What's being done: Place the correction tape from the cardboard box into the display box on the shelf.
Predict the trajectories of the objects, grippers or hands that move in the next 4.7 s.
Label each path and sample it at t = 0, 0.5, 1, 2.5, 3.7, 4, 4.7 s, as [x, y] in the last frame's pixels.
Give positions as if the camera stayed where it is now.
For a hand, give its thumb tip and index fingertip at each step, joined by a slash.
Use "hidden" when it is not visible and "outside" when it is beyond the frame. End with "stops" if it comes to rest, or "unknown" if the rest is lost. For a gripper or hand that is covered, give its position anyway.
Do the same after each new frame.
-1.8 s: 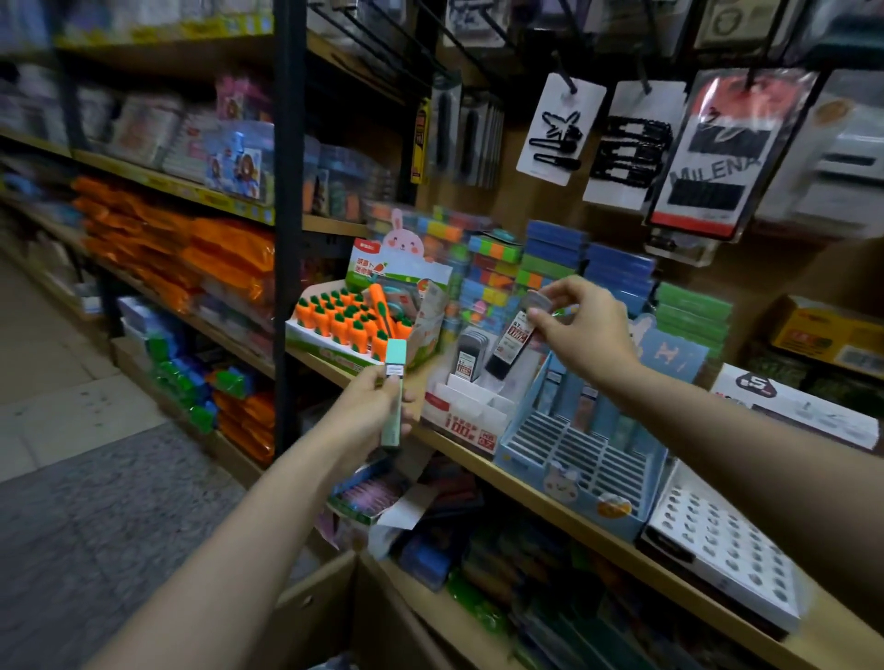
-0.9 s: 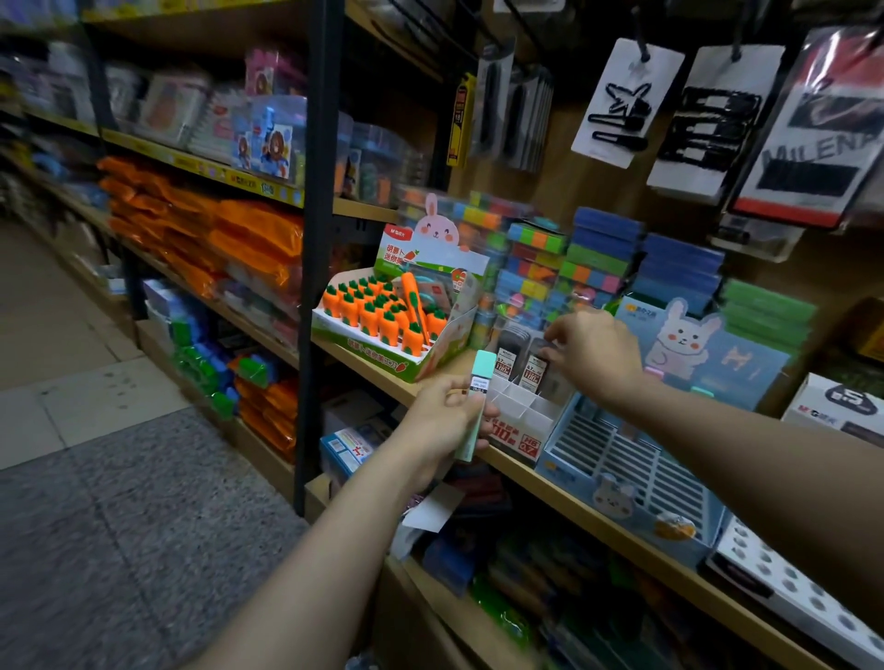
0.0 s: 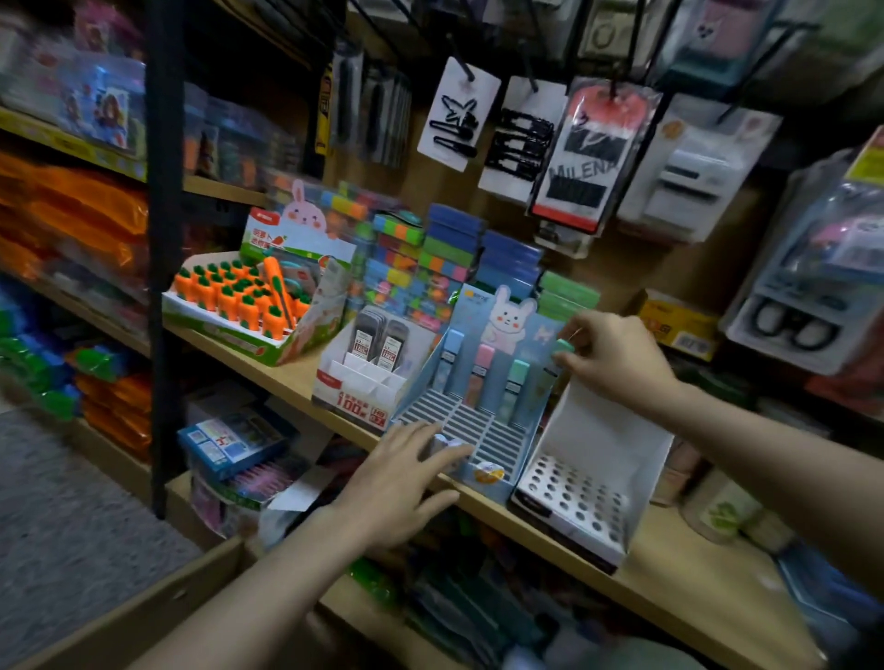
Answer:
slim mint green case: [559, 354] [527, 395] [529, 397] hidden [524, 397] stops
grey case with white label: hidden hidden hidden outside [239, 571] [347, 461] [400, 406]
slim light blue case: hidden hidden hidden outside [290, 613] [431, 448] [474, 340]
left hand: [460, 486]/[474, 441] [456, 482]/[469, 424] [451, 479]/[468, 426] outside [248, 579]/[271, 517] [352, 448]/[355, 418] [401, 399]/[413, 389]
right hand: [555, 353]/[561, 340] [531, 361]/[537, 350] [539, 379]/[542, 368] outside [287, 594]/[297, 545] [423, 432]/[449, 392] [471, 331]/[488, 315]

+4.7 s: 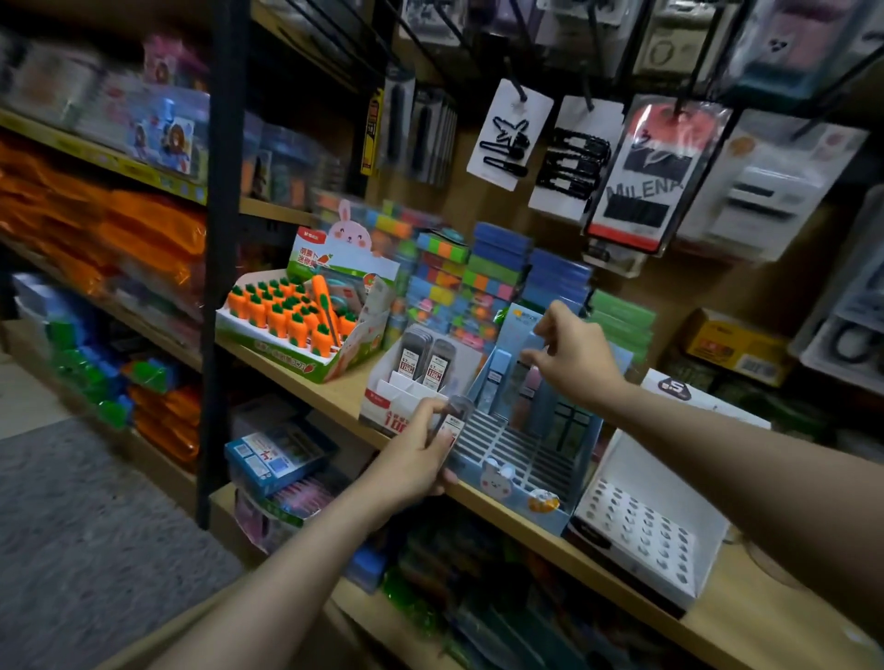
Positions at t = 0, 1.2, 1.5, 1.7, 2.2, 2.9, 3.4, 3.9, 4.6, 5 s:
grey case with white label: [449, 428] [436, 412] [455, 342] [450, 349] [438, 369] stops
slim light blue case: [526, 362] [511, 387] stops
left hand: [453, 421]/[465, 412] [436, 406]/[445, 404] [386, 375]/[373, 373] [402, 381]/[357, 363] [420, 386]/[390, 370] outside/[277, 668] outside outside outside outside
right hand: [521, 352]/[540, 336] [437, 375]/[442, 365] [462, 311]/[470, 295] [457, 317]/[466, 304] [438, 354]/[451, 331] outside outside outside outside outside

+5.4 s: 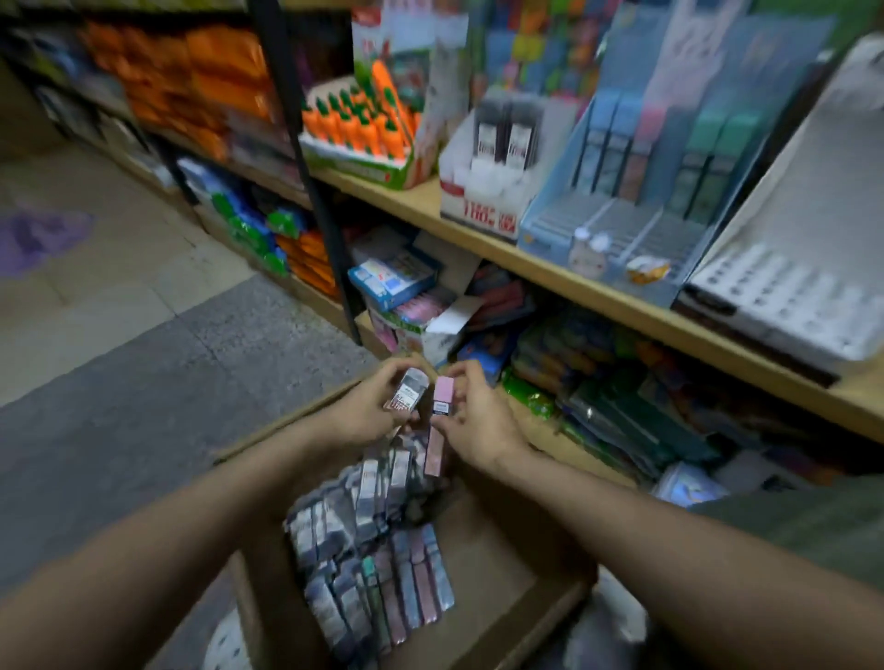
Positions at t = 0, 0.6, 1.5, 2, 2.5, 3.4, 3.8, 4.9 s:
grey case with white label: [406, 397] [514, 227] [509, 204] [524, 197] [513, 152] [508, 142] stops
slim pink case: [439, 424] [680, 108] [658, 151] stops
left hand: [409, 418]/[419, 368] [531, 229]/[534, 158] [519, 204]/[517, 135] [532, 198]/[528, 175] [510, 163]/[511, 137] [502, 171]/[446, 158] [447, 236]/[441, 227] [422, 565]/[399, 539]
right hand: [431, 417]/[444, 378] [686, 86]/[733, 32] [664, 123]/[686, 101] [674, 111]/[691, 103] [531, 116]/[540, 97] [523, 121]/[530, 107] [486, 153]/[483, 135] [426, 543]/[439, 529]

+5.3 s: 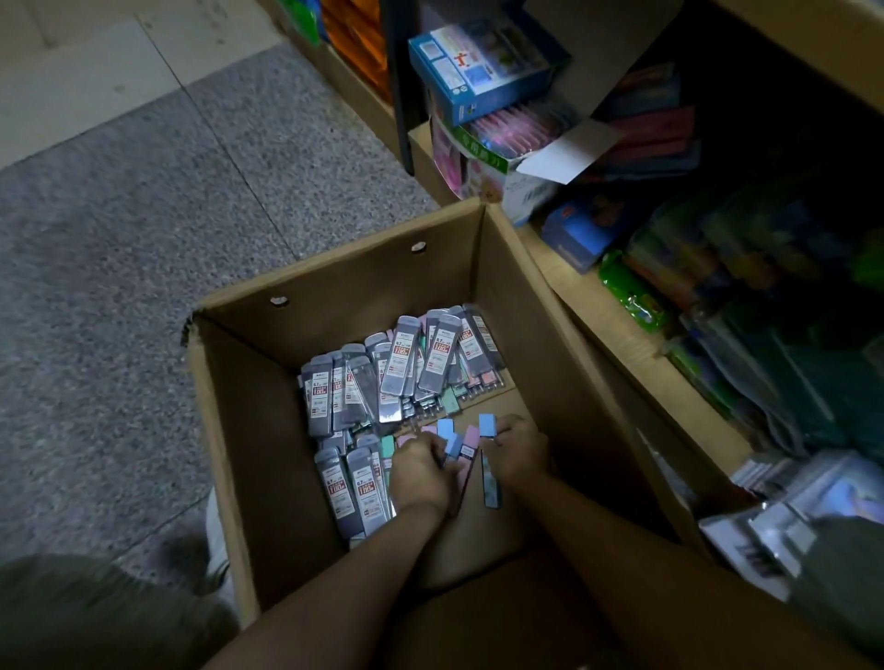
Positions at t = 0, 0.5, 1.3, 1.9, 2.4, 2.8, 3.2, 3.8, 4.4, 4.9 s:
slim light blue case: [489, 460] [443, 415] [393, 383] [423, 252] outside outside outside outside outside outside
slim light blue case: [445, 434] [418, 391] [377, 366] hidden hidden hidden hidden hidden hidden hidden
grey case with white label: [439, 352] [439, 352] [447, 357] [509, 270] outside hidden outside outside outside outside
left hand: [461, 461]/[446, 452] [419, 390]/[431, 389] [402, 398]/[394, 358] [441, 249]/[457, 199] outside unknown
right hand: [485, 435]/[493, 429] [441, 394]/[453, 366] [444, 352]/[455, 317] [514, 244]/[546, 186] unknown

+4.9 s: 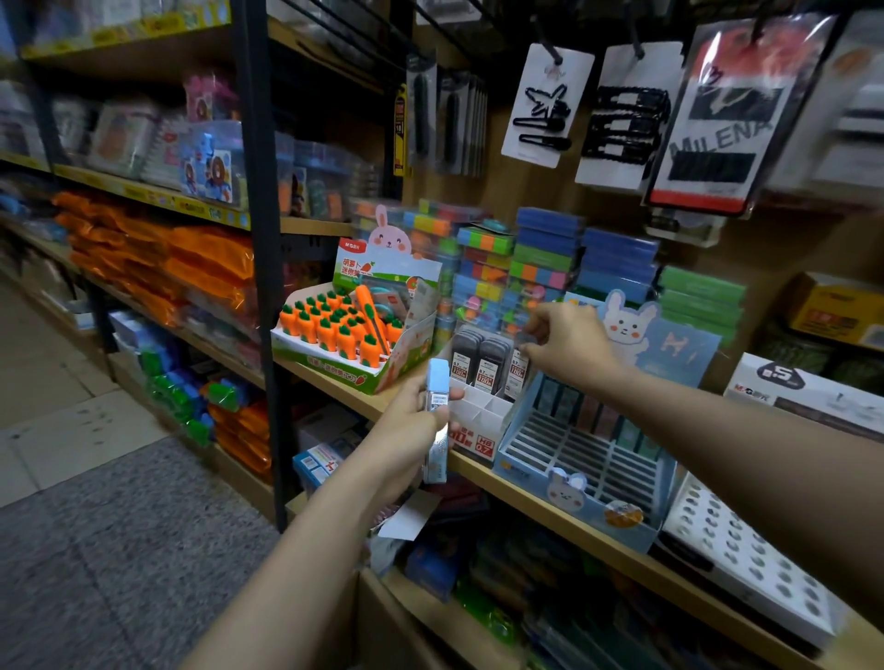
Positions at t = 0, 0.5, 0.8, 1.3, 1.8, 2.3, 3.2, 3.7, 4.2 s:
slim light blue case: [437, 419] [435, 420] [436, 420] [436, 419] [434, 421] [436, 420] [527, 416] [591, 361] [555, 367]
slim light blue case: hidden hidden hidden hidden hidden hidden [511, 425] [493, 393] [479, 401]
grey case with white label: [517, 373] [519, 359] [495, 342] [486, 371] stops
left hand: [444, 409]/[451, 377] [443, 410]/[449, 379] [444, 416]/[450, 379] [445, 412]/[453, 377] [446, 411]/[455, 379] [446, 411]/[457, 378] [538, 421]/[536, 407] [496, 387]/[508, 382] [481, 396]/[494, 381]
right hand: [521, 342]/[524, 336] [524, 320]/[525, 316] [502, 305]/[505, 298] [497, 356]/[491, 334] [511, 362]/[505, 331] [493, 358]/[492, 338] [533, 405]/[521, 371] [602, 341]/[591, 313] [550, 354]/[547, 329]

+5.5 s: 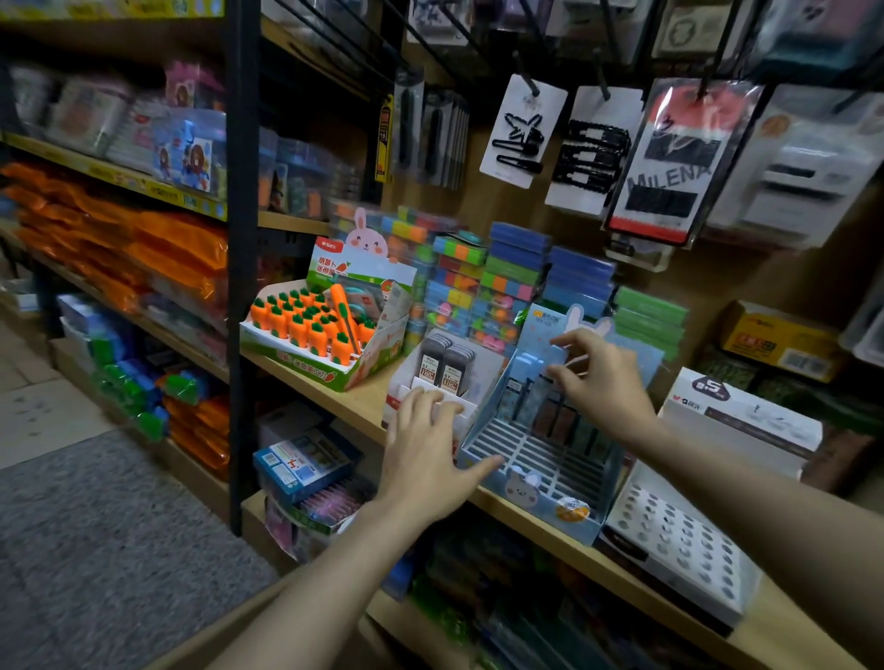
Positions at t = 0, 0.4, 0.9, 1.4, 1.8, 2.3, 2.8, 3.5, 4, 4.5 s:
left hand: [502, 450]/[461, 401] [505, 455]/[467, 407] [501, 454]/[466, 406] [495, 445]/[466, 398] [451, 413]/[437, 393] [448, 413]/[434, 401] [444, 413]/[431, 401] [404, 483]/[408, 478] outside outside
right hand: [548, 366]/[550, 341] [540, 370]/[539, 344] [536, 386]/[535, 364] [515, 378]/[527, 346] [458, 349]/[467, 337] [446, 358]/[461, 342] [451, 358]/[463, 343] [442, 419]/[434, 408] outside outside

